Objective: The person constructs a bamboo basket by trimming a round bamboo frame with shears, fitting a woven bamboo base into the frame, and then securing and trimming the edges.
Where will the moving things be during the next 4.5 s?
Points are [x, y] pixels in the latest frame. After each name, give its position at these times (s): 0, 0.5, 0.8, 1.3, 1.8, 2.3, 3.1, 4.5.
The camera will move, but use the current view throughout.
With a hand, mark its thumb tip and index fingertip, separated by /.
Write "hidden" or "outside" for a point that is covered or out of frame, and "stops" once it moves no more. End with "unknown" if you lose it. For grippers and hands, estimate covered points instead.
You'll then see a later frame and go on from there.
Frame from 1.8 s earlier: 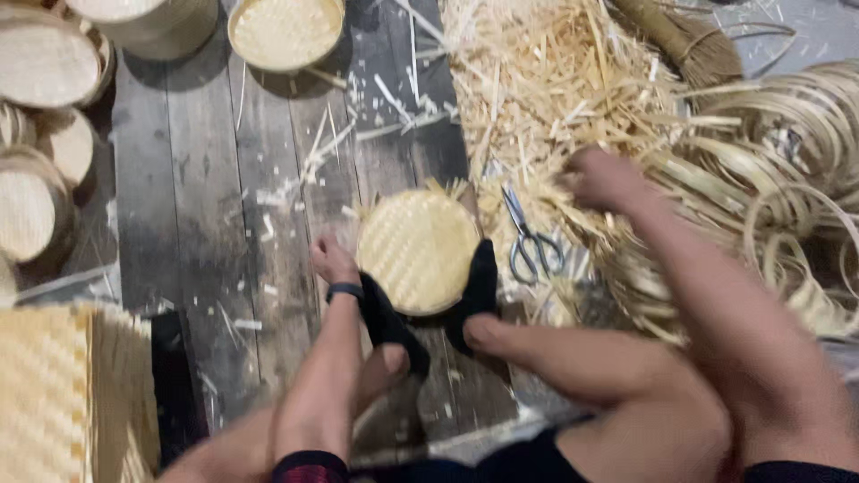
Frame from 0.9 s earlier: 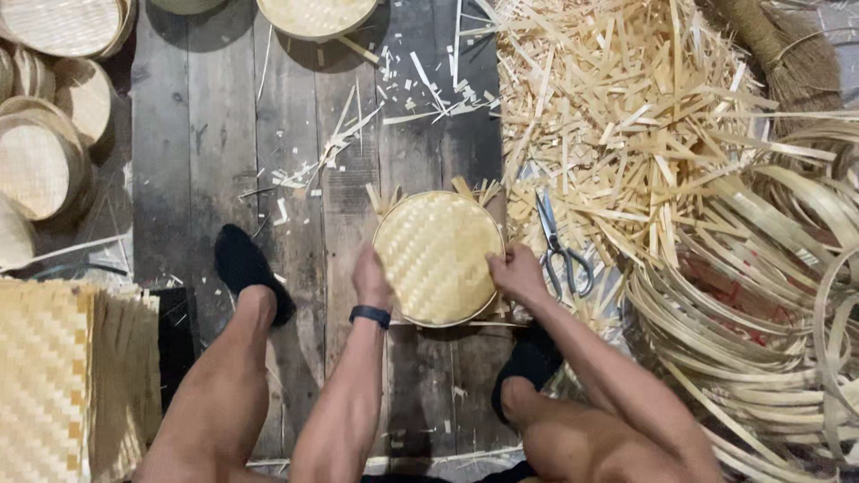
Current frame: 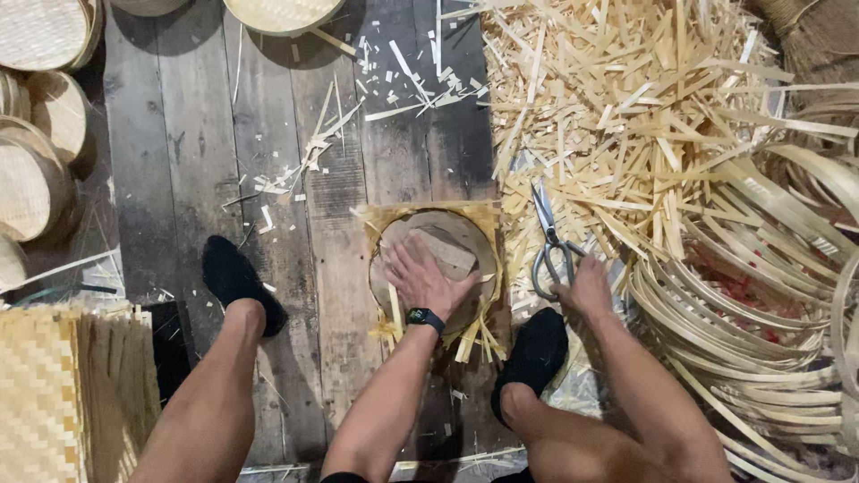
metal shears: [553, 244] [557, 252] [570, 261] [554, 266] [530, 265] [529, 254] [510, 245] [506, 254]
left hand: [480, 276]/[411, 228] [468, 287]/[445, 221] [470, 302]/[460, 228] [462, 317]/[464, 243] [471, 292]/[420, 238] [466, 308]/[439, 238] [453, 320]/[442, 244] [439, 336]/[461, 267]
right hand: [555, 285]/[582, 262] [565, 288]/[579, 271] [547, 288]/[573, 285] [542, 281]/[560, 270] [537, 274]/[551, 269] [538, 264]/[557, 256] [531, 264]/[544, 253] [528, 266]/[534, 257]

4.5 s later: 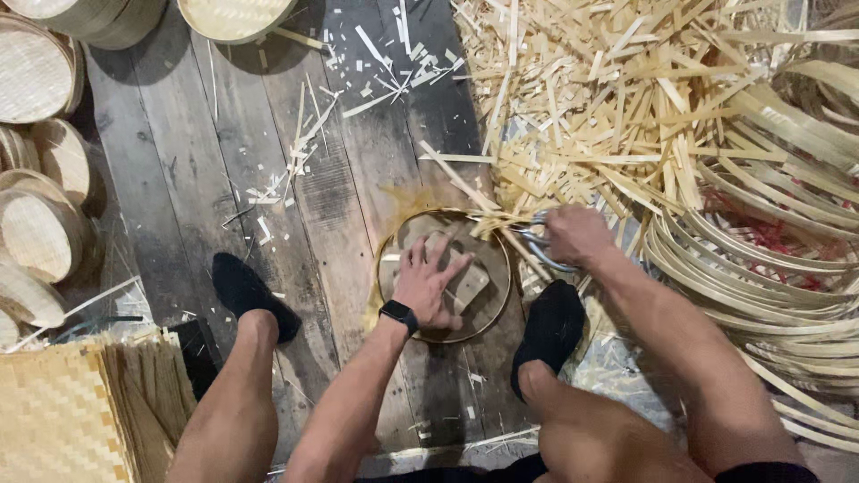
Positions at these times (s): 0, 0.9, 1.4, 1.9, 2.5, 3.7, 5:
metal shears: [525, 227] [510, 215] [518, 231] [516, 224] [520, 224] [501, 217] [510, 230]
left hand: [458, 322]/[472, 251] [480, 287]/[432, 227] [469, 302]/[450, 231] [459, 311]/[462, 242] [477, 289]/[443, 231] [459, 322]/[472, 257] [473, 276]/[436, 226]
right hand: [550, 237]/[557, 226] [537, 222]/[542, 218] [529, 235]/[545, 224] [532, 229]/[549, 223] [548, 229]/[560, 226] [535, 223]/[541, 217] [533, 248]/[546, 240]

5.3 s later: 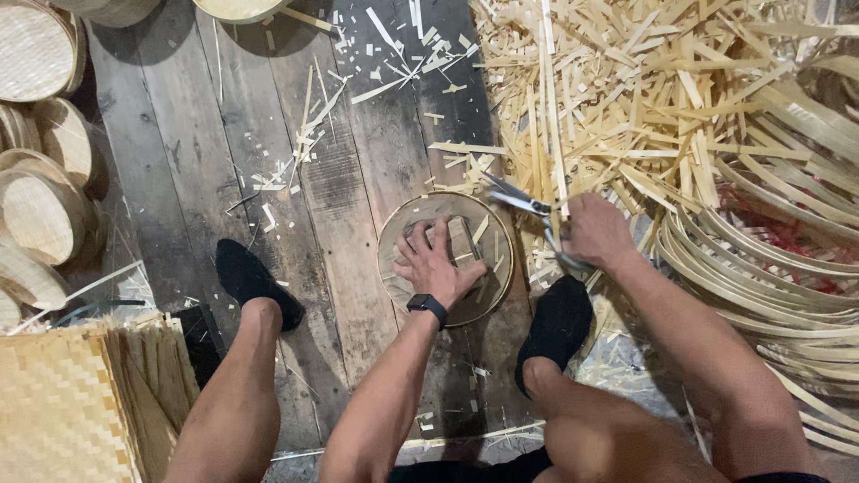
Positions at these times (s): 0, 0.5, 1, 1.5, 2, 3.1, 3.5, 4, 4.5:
round woven bamboo basket: [444, 259] [457, 271] [463, 277] [468, 281] [462, 278] [463, 250] [471, 240] [459, 231] [456, 217]
round wooden mold: [444, 258] [457, 271] [461, 280] [467, 284] [459, 279] [461, 251] [470, 240] [458, 227] [489, 230]
metal shears: [541, 209] [555, 209] [594, 191] stops
left hand: [485, 273]/[450, 219] [483, 311]/[482, 247] [463, 207]/[454, 204] [476, 212]/[467, 206] [401, 255]/[397, 253] [407, 279]/[409, 284] [447, 299]/[448, 299] [443, 284]/[424, 297] [447, 261]/[429, 231]
right hand: [554, 230]/[574, 218] [569, 228]/[587, 232] [529, 255]/[534, 250] [524, 257]/[535, 263] [519, 265]/[530, 265] [527, 245]/[531, 240] [534, 254]/[541, 255] [463, 276]/[489, 185] [474, 252]/[474, 230]

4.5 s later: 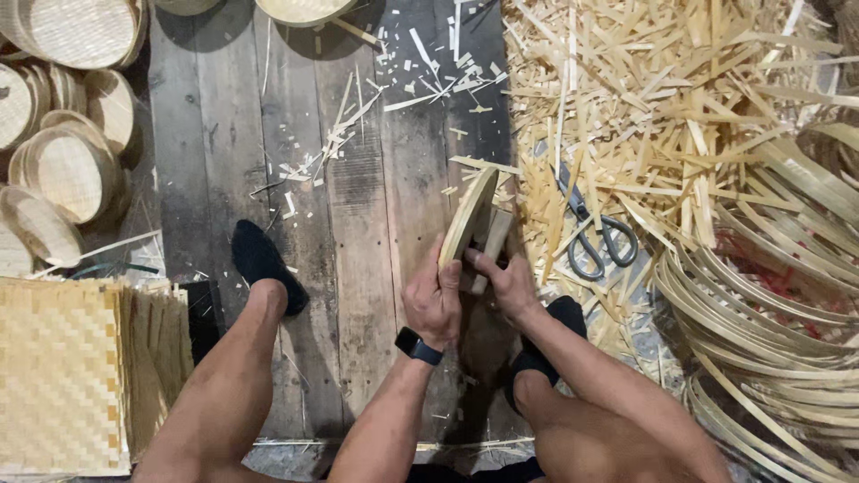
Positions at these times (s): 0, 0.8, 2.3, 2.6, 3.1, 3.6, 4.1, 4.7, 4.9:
round woven bamboo basket: [464, 221] [400, 235] [487, 274] [489, 259] [485, 227] [262, 108] stops
round wooden mold: [491, 241] [442, 249] stops
square woven bamboo mat: [60, 376] [60, 376] [60, 376] [60, 376] [60, 376] [60, 376] [60, 376] [7, 380] outside
left hand: [452, 259]/[438, 232] [311, 216]/[330, 231] [474, 196]/[466, 197] [516, 321]/[515, 290] [427, 293]/[443, 274] [299, 165]/[299, 154] [210, 229]/[187, 199] [126, 382]/[94, 396] [103, 383]/[92, 389]
right hand: [475, 260]/[477, 241] [540, 252]/[504, 249] [554, 234]/[542, 239] [570, 240]/[557, 241] [556, 297]/[556, 297] [551, 295]/[552, 293] [540, 281]/[537, 301] [500, 309]/[492, 315] [504, 301]/[494, 306]

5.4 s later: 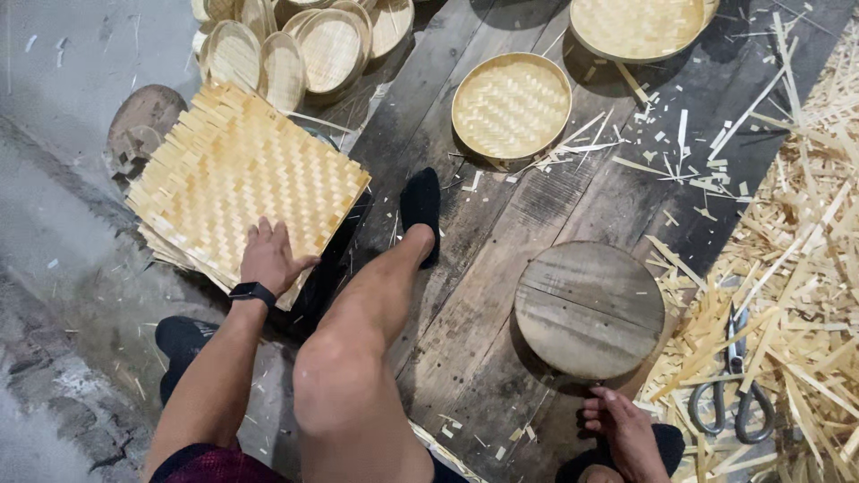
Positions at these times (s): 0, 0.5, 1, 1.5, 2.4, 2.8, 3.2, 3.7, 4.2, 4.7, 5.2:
square woven bamboo mat: [250, 185] [247, 185] [213, 28] [600, 328] [587, 314] [593, 305] [594, 301] [614, 303] [615, 312] stops
thin bamboo hoop: hidden hidden hidden hidden hidden hidden hidden outside outside [732, 369] [800, 304]
left hand: [318, 258]/[279, 222] [309, 259]/[296, 232] [189, 123]/[196, 92] [540, 396]/[573, 384] [537, 293]/[534, 263] [550, 345]/[595, 337] [561, 339]/[606, 333] [567, 373]/[618, 337] [687, 343]/[695, 283] [643, 253]/[632, 280] [635, 298]/[665, 301]
right hand: [610, 393]/[591, 392] [611, 391]/[594, 390] [621, 385]/[604, 383] [654, 382]/[654, 395] [648, 369]/[651, 367] [655, 369]/[668, 367] outside outside outside outside outside

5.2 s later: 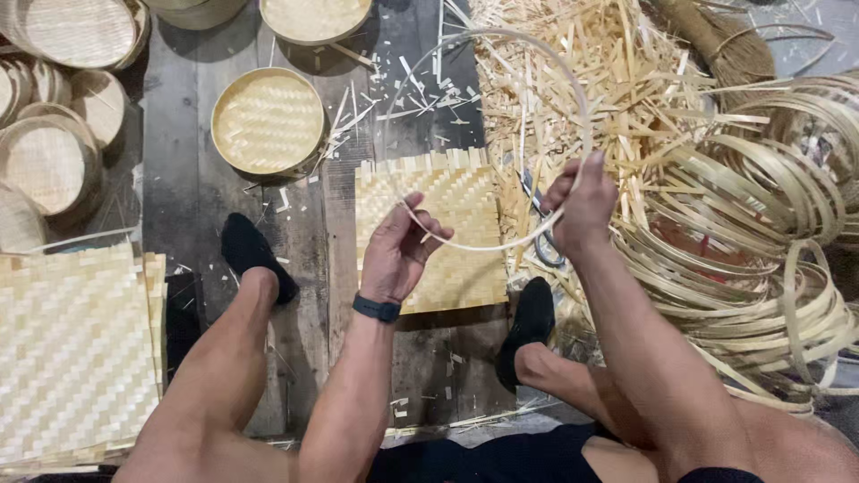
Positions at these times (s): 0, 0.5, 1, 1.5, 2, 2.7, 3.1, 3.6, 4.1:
thin bamboo hoop: [490, 140] [494, 299] [497, 316] [443, 162] [440, 188] [422, 164] [416, 173] [378, 179] [423, 206]
left hand: [396, 206]/[421, 194] [404, 199]/[452, 243] [407, 187]/[424, 252] [328, 186]/[353, 188] [328, 164]/[348, 182] [318, 183]/[334, 197] [321, 198]/[336, 214] [280, 207]/[298, 224] [334, 221]/[344, 214]
right hand: [602, 150]/[569, 167] [438, 239]/[482, 211] [431, 246]/[477, 235] [559, 148]/[520, 167] [549, 160]/[518, 189] [529, 189]/[498, 206] [508, 200]/[494, 196] [650, 155]/[685, 161] [495, 208]/[496, 195]

